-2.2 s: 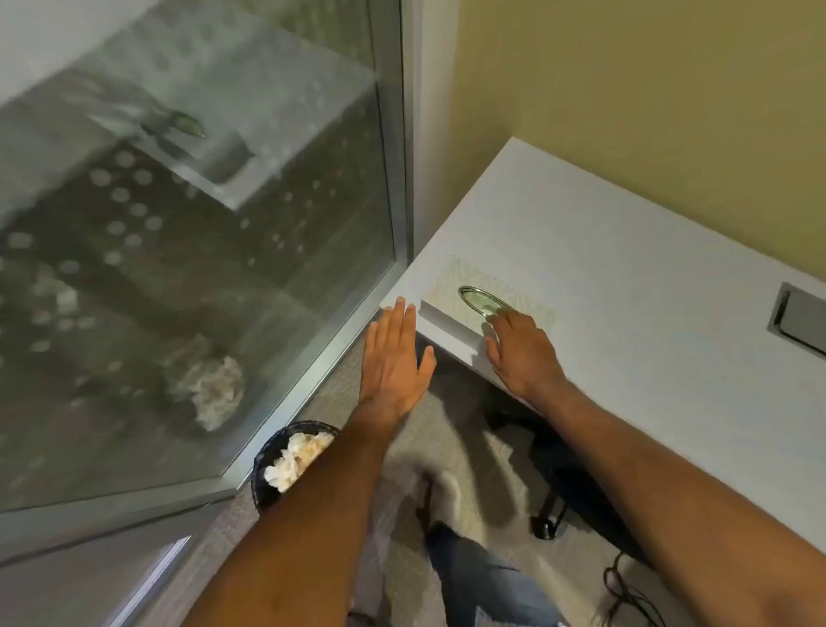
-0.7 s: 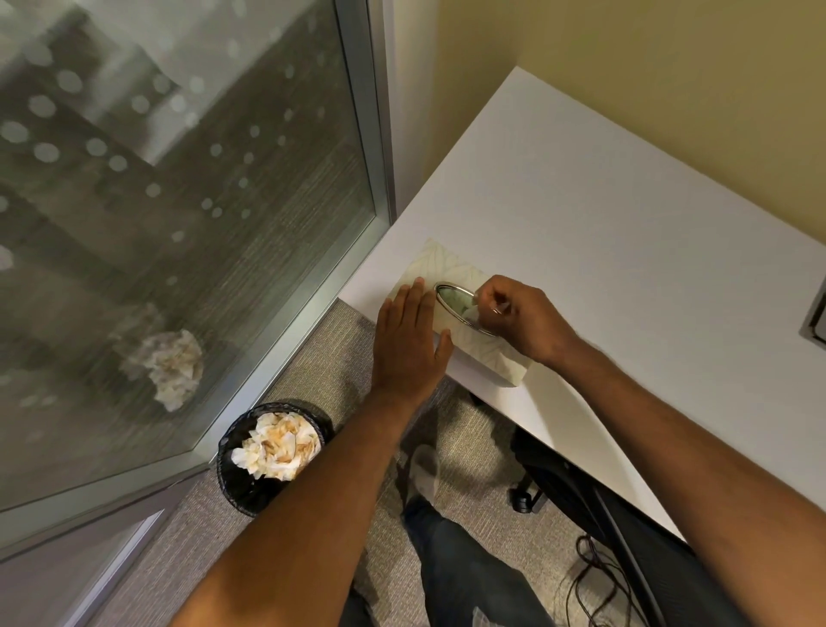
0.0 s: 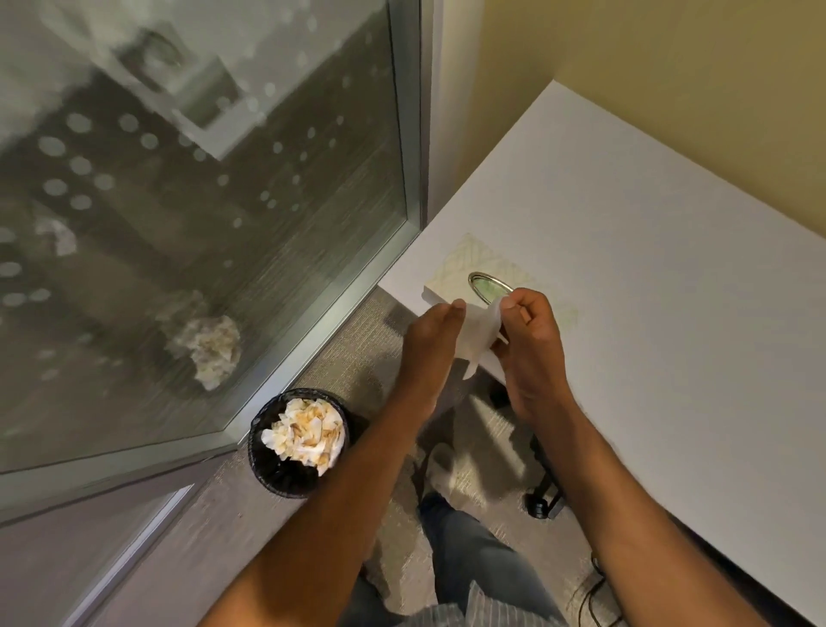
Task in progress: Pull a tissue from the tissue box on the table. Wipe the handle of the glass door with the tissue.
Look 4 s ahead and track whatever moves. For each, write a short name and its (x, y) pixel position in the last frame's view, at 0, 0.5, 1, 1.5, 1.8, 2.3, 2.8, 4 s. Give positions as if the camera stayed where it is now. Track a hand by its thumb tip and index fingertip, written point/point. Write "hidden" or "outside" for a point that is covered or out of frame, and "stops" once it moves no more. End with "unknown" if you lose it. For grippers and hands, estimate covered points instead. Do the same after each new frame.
white paper tissue: (479, 332) (273, 438) outside outside outside outside outside outside
left hand: (460, 301)/(473, 316) (214, 426)/(240, 433) outside outside outside outside outside unknown
right hand: (503, 308)/(497, 306) (300, 401)/(289, 406) outside outside outside outside outside outside

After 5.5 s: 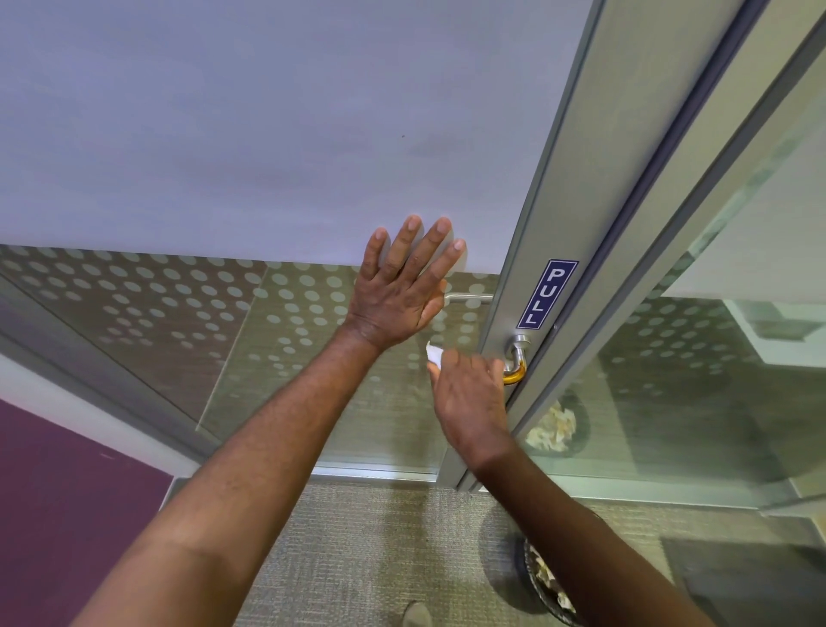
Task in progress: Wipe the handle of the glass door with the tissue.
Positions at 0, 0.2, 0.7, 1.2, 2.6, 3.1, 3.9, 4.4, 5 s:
white paper tissue: (435, 354) (453, 377) (444, 362) (440, 371) (442, 364) (455, 379) (462, 378) (461, 377) (503, 380)
right hand: (437, 368)/(447, 371) (486, 387)/(475, 373) (433, 365)/(462, 379) (470, 385)/(462, 375) (437, 375)/(461, 377) (484, 388)/(475, 369) (493, 383)/(486, 374) (475, 379)/(484, 378) (506, 391)/(522, 356)

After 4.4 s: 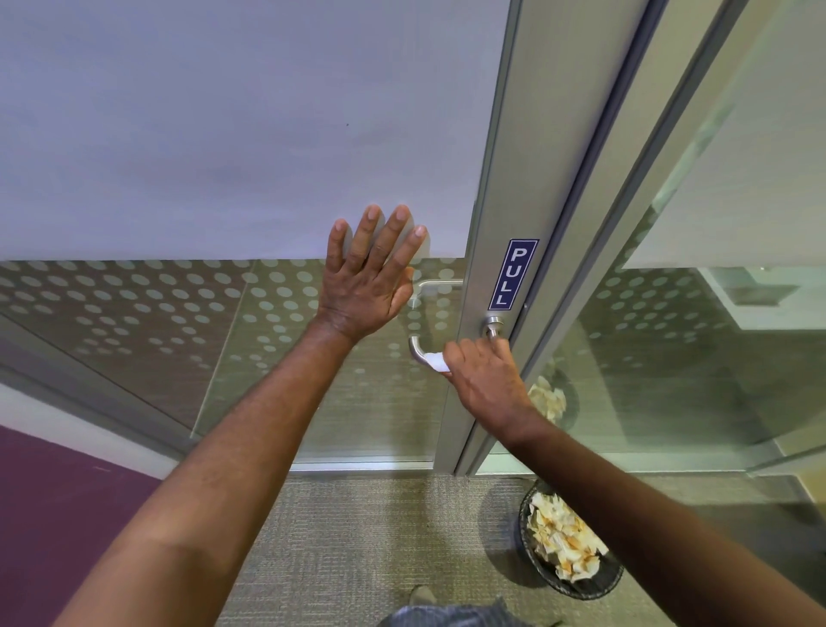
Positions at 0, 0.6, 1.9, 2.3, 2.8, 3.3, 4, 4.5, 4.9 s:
white paper tissue: (438, 362) (477, 362) (478, 341) (499, 347) (491, 344) (492, 343) (488, 341) (474, 353) (433, 366)
right hand: (451, 363)/(460, 361) (481, 372)/(496, 338) (484, 343)/(466, 347) (489, 335)/(489, 341) (496, 335)/(474, 339) (495, 337)/(486, 337) (490, 328)/(485, 334) (486, 357)/(468, 343) (440, 371)/(430, 362)

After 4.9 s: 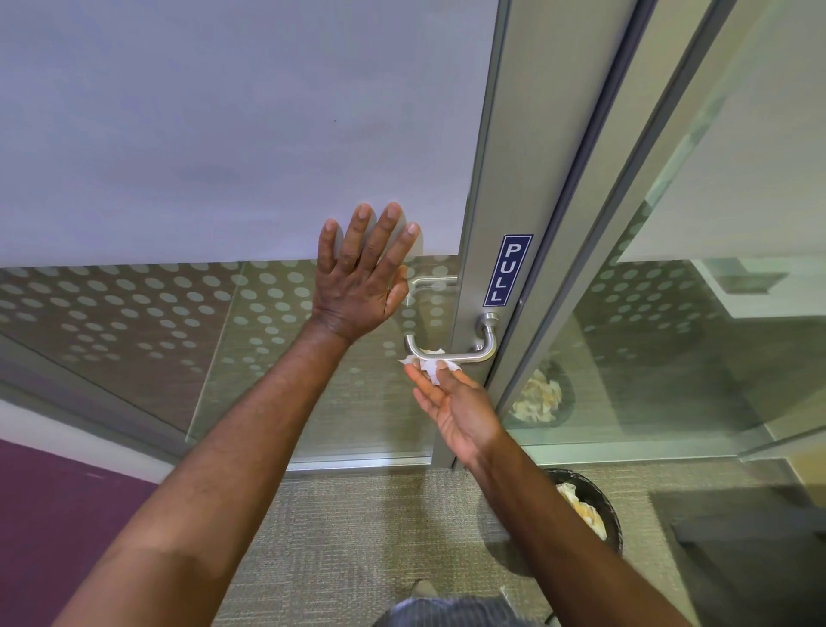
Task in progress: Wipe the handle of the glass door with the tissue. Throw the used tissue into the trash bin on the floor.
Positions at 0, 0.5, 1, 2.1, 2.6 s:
white paper tissue: (430, 365) (488, 366) (489, 366) (668, 514) hidden
left hand: (395, 262)/(401, 215) (395, 263)/(403, 217) (417, 284)/(415, 229) (617, 490)/(602, 463) (624, 512)/(606, 484)
right hand: (436, 369)/(426, 360) (478, 369)/(497, 355) (499, 374)/(485, 358) (673, 507)/(665, 504) (679, 525)/(660, 517)

